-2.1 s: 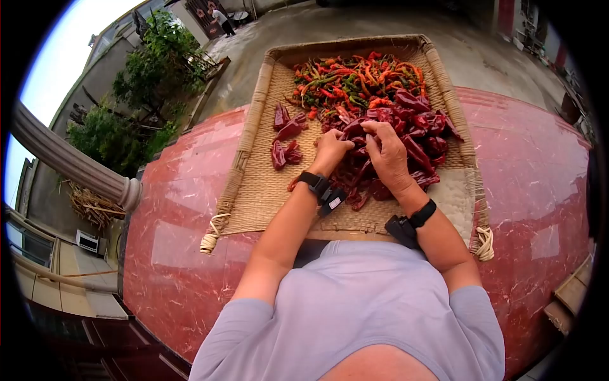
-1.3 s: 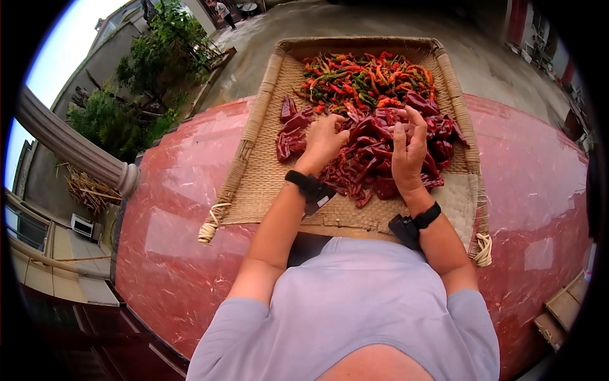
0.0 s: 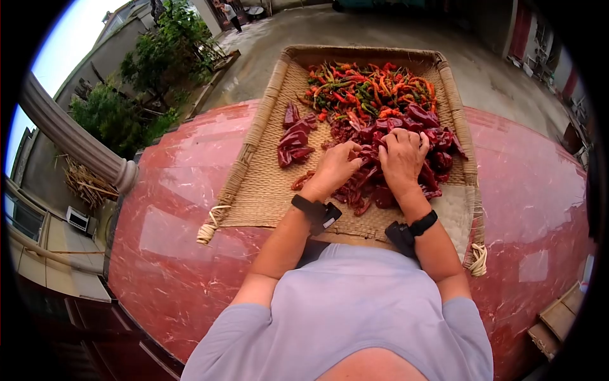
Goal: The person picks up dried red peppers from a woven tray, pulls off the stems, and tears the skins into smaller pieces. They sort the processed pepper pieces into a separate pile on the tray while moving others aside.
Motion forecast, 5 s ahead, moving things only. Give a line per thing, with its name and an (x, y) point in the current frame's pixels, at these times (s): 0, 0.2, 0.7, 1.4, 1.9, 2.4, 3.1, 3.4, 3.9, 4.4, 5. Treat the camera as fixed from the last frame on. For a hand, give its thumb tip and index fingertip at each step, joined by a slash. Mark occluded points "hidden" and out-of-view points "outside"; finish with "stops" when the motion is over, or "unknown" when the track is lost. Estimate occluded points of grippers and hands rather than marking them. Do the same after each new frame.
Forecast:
dark red dried pepper: hidden (361, 146) (301, 136) (295, 139) hidden hidden hidden hidden hidden hidden hidden
dark red dried pepper: hidden hidden hidden hidden hidden hidden (354, 153) (349, 150) (310, 162) hidden hidden
left hand: (359, 161)/(357, 149) (363, 154)/(355, 137) (305, 142)/(296, 131) (351, 158)/(350, 152) (310, 147)/(302, 149) (337, 161)/(331, 153) (361, 159)/(359, 148) (340, 147)/(339, 147) (311, 151)/(303, 143) (365, 166)/(362, 158) (367, 180)/(363, 170)
right hand: (383, 146)/(387, 139) (377, 146)/(380, 141) (381, 142)/(384, 129) (364, 156)/(363, 146) (376, 149)/(378, 139) (373, 161)/(379, 150) (359, 159)/(359, 148) (360, 157)/(360, 144) (387, 132)/(371, 143) (386, 132)/(368, 138) (412, 123)/(400, 120)

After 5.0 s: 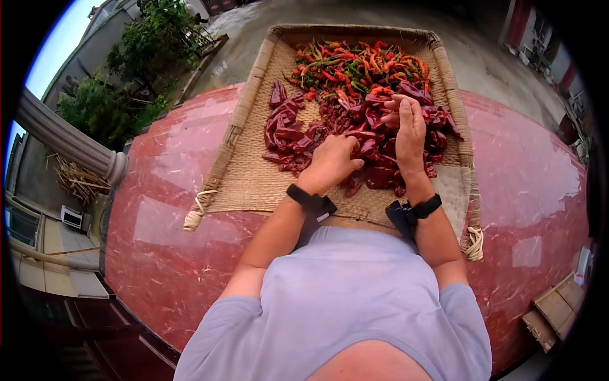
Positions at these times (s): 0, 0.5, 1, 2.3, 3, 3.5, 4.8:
red dried pepper: (365, 148) (352, 139) hidden hidden hidden hidden hidden
slender red dried pepper: hidden hidden hidden (358, 137) (348, 123) hidden hidden
pointed dark red dried pepper: hidden hidden hidden hidden (377, 177) (374, 175) (392, 147)
left hand: (358, 159)/(353, 149) (338, 146)/(337, 135) (309, 140)/(304, 130) (289, 132)/(274, 116) (329, 120)/(321, 113) (274, 118)/(255, 109) (349, 146)/(344, 126)
right hand: (405, 100)/(392, 97) (361, 124)/(361, 119) (362, 145)/(360, 135) (369, 140)/(369, 130) (350, 132)/(353, 118) (386, 178)/(387, 165) (393, 158)/(398, 141)

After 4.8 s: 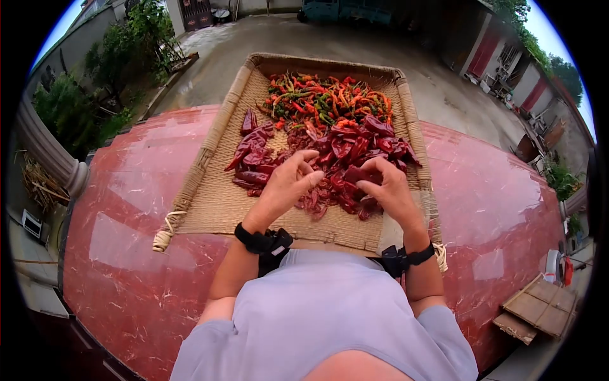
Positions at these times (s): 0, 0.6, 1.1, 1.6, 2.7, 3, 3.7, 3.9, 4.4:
pointed dark red dried pepper: (360, 175) (263, 143) (249, 154) stops
dark red dried pepper: hidden hidden (385, 173) (335, 169) (269, 159) hidden hidden hidden hidden
left hand: (322, 174)/(316, 156) (255, 145)/(253, 141) (294, 162)/(292, 150) (322, 181)/(320, 175) (332, 170)/(333, 174) (282, 142)/(276, 130) (327, 157)/(327, 135) (323, 153)/(322, 134) (341, 159)/(337, 151)
right hand: (360, 185)/(365, 170) (375, 206)/(374, 193) (374, 178)/(375, 170) (370, 163)/(365, 158) (349, 189)/(353, 179) (391, 160)/(392, 155) (381, 165)/(382, 158) (379, 165)/(380, 159) (360, 175)/(364, 161)

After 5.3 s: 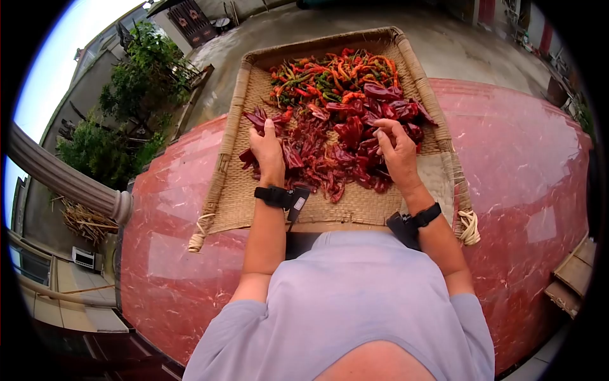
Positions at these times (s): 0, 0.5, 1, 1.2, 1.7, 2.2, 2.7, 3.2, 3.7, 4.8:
slender dark red dried pepper: hidden hidden hidden hidden (341, 141) (282, 112) hidden hidden hidden hidden
slender red dried pepper: hidden hidden hidden hidden hidden hidden (350, 123) (302, 106) hidden hidden
left hand: (266, 119)/(249, 126) (338, 168)/(348, 151) (294, 126)/(286, 108) (335, 138)/(344, 112) (327, 148)/(333, 132) (284, 121)/(273, 113) (345, 133)/(346, 120) (295, 118)/(291, 113) (351, 123)/(351, 97) (362, 118)/(366, 113)
right hand: (379, 132)/(376, 123) (378, 137)/(373, 129) (378, 137)/(372, 130) (378, 137)/(373, 129) (379, 136)/(374, 131) (378, 137)/(373, 132) (379, 137)/(374, 131) (379, 138)/(375, 131) (380, 138)/(375, 132) (383, 128)/(394, 108)

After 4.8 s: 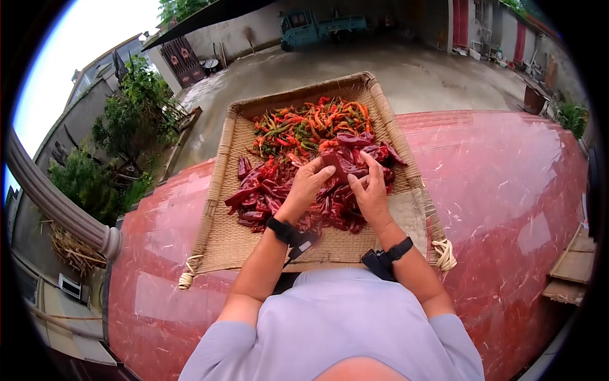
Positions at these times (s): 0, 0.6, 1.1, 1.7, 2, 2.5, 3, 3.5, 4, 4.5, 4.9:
dark red dried pepper: (334, 165) (280, 153) (253, 159) (261, 163) (261, 163) hidden hidden hidden hidden hidden hidden
long maroon dried pepper: (355, 140) (355, 140) (355, 140) (359, 139) (324, 135) (258, 160) stops
wide split red dried pepper: hidden hidden hidden hidden hidden hidden hidden (350, 163) (318, 161) (326, 183) (315, 185)
left hand: (333, 167)/(338, 161) (272, 159)/(277, 161) (260, 157)/(254, 153) (338, 147)/(347, 131) (326, 149)/(313, 138) (308, 156)/(311, 131) (340, 159)/(348, 152) (340, 161)/(342, 154) (316, 168)/(318, 166) (321, 185)/(325, 180) (313, 186)/(316, 181)
right hand: (352, 174)/(362, 154) (347, 180)/(347, 170) (348, 183)/(345, 174) (351, 180)/(348, 171) (353, 181)/(350, 170) (363, 173)/(360, 164) (363, 172)/(359, 165) (361, 169)/(374, 151) (349, 178)/(354, 160) (353, 175)/(351, 168) (347, 176)/(350, 167)

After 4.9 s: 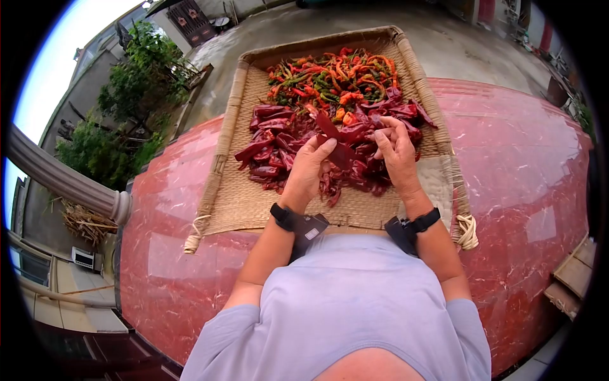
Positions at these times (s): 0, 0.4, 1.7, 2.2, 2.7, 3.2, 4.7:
long dark red dried pepper: hidden hidden (355, 130) (323, 109) (307, 129) stops
broad dark red dried pepper: hidden hidden hidden hidden (369, 153) (372, 139) (278, 111)
left hand: (335, 141)/(338, 135) (320, 133)/(321, 132) (340, 126)/(340, 118) (305, 113)/(299, 105) (374, 160)/(365, 143) (363, 151)/(360, 141) (285, 118)/(277, 122)
right hand: (374, 133)/(378, 122) (365, 143)/(366, 136) (405, 125)/(403, 119) (394, 130)/(393, 121) (400, 130)/(398, 120) (379, 134)/(380, 124) (394, 128)/(391, 123)

